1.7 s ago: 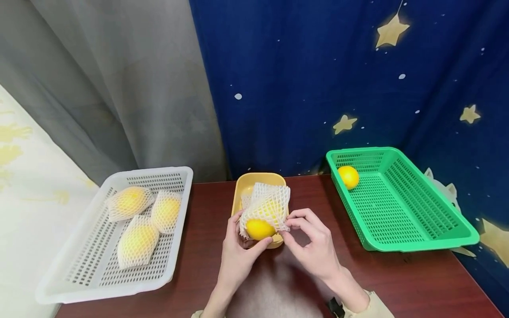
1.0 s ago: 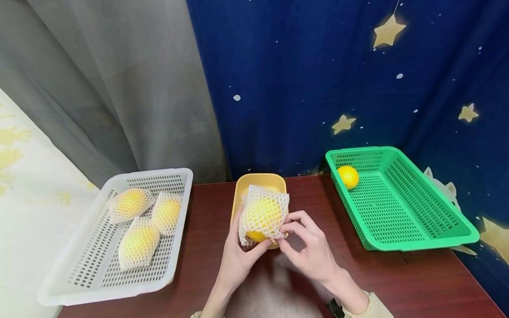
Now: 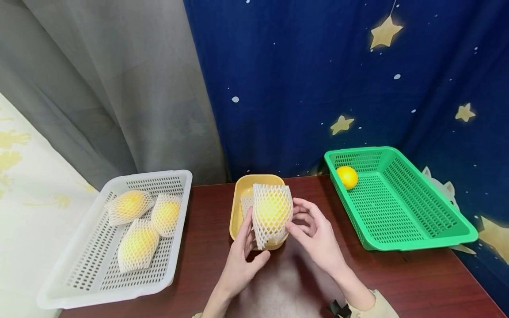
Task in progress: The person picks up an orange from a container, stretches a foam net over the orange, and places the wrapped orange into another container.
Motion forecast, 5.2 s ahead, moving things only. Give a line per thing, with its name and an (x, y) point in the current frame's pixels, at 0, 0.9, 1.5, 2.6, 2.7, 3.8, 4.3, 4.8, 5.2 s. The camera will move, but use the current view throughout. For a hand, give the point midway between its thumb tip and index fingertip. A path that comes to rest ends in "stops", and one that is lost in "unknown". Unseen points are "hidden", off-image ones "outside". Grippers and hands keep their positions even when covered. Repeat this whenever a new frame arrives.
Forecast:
yellow-orange citrus fruit: (272, 213) (262, 223) (220, 225) (102, 195) (101, 197) hidden (118, 227) (117, 228) (114, 229)
white foam net sleeve: (272, 215) (262, 226) (220, 226) (102, 196) (101, 198) hidden (117, 228) (116, 230) (113, 231)
left hand: (255, 226) (254, 224) (216, 224) (96, 198) (94, 200) unknown
right hand: (283, 216) (267, 226) (244, 241) (164, 244) (164, 245) (164, 245) (164, 245) (166, 246) (189, 239)

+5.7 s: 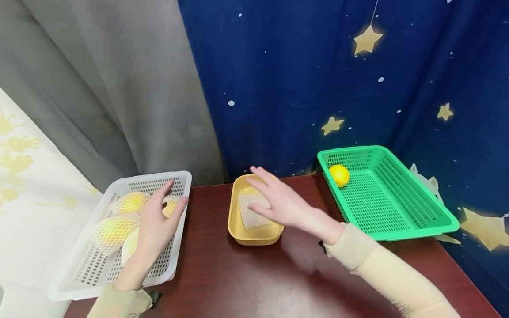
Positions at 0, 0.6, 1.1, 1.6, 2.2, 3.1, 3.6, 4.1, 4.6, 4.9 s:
yellow-orange citrus fruit: (339, 176) (339, 176) (339, 176) (337, 175) (338, 176) (339, 182) (345, 167) (333, 231) (323, 274) (319, 278)
left hand: (174, 190) (236, 191) (290, 188) (329, 202) (340, 211) (341, 212) (341, 211) (337, 216) (340, 212) (340, 212)
right hand: (243, 193) (320, 152) (334, 160) (333, 175) (334, 177) (333, 187) (337, 171) (322, 231) (312, 275) (310, 280)

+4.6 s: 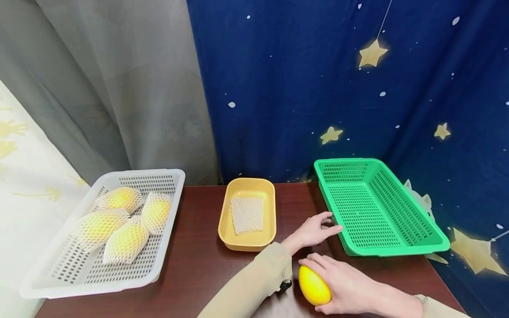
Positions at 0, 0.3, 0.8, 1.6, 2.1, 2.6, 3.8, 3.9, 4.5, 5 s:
white foam net sleeve: (247, 215) (247, 215) (247, 215) (247, 215) (247, 215) (244, 215) (242, 204) (245, 204) (267, 222) (270, 225)
left hand: (334, 221) (334, 222) (333, 221) (261, 196) (215, 213) (219, 222) (216, 217) (218, 216) (242, 223) (249, 231)
right hand: (303, 285) (300, 290) (296, 293) (271, 246) (244, 226) (245, 228) (246, 206) (250, 205) (276, 224) (282, 229)

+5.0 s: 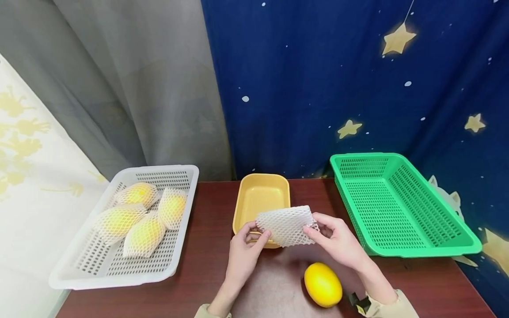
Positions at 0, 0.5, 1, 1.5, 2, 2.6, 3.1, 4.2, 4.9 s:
yellow-orange citrus fruit: (323, 284) (323, 284) (323, 284) (323, 284) (323, 284) (323, 284) (323, 284) (323, 293) (299, 269)
white foam net sleeve: (287, 226) (284, 231) (293, 248) (288, 263) (295, 240) (320, 258) (326, 277) (324, 280) (297, 254)
left hand: (263, 229) (260, 232) (272, 239) (277, 244) (271, 238) (292, 260) (302, 279) (305, 284) (285, 263)
right hand: (298, 228) (298, 232) (290, 241) (284, 240) (302, 225) (319, 235) (324, 256) (326, 294) (298, 265)

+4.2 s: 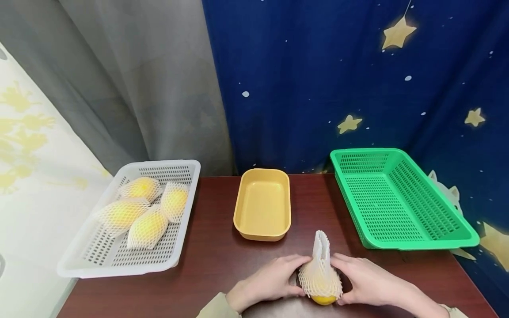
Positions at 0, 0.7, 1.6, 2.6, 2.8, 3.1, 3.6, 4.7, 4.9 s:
yellow-orange citrus fruit: (321, 284) (298, 261) (266, 217) (260, 213) (258, 212) (256, 208) (251, 205) (266, 215) (269, 212)
white foam net sleeve: (321, 269) (293, 243) (264, 197) (262, 194) (260, 195) (260, 198) (254, 201) (269, 215) (270, 211)
left hand: (304, 276) (284, 255) (260, 217) (255, 211) (254, 212) (255, 210) (245, 208) (252, 213) (247, 211)
right hand: (324, 285) (297, 257) (268, 219) (272, 214) (272, 216) (269, 221) (266, 229) (264, 221) (268, 216)

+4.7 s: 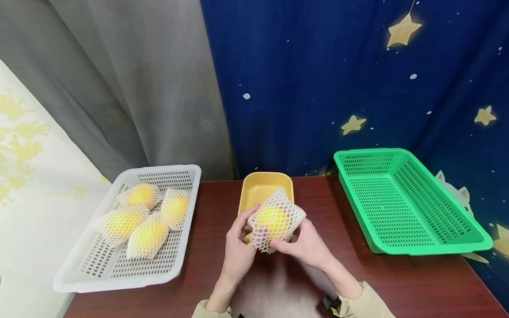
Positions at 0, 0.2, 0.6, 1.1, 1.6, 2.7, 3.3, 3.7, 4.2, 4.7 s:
yellow-orange citrus fruit: (272, 222) (276, 219) (285, 207) (275, 216) (268, 213) (253, 216) (176, 213) (148, 214) (147, 225) hidden
white foam net sleeve: (274, 221) (276, 217) (285, 207) (275, 216) (268, 213) (253, 214) (178, 211) (149, 214) (149, 226) hidden
left hand: (257, 219) (251, 217) (260, 226) (258, 214) (256, 214) (249, 216) (174, 208) (144, 210) (146, 226) unknown
right hand: (269, 228) (274, 222) (285, 210) (276, 217) (273, 217) (264, 223) (209, 233) (179, 235) (175, 235) unknown

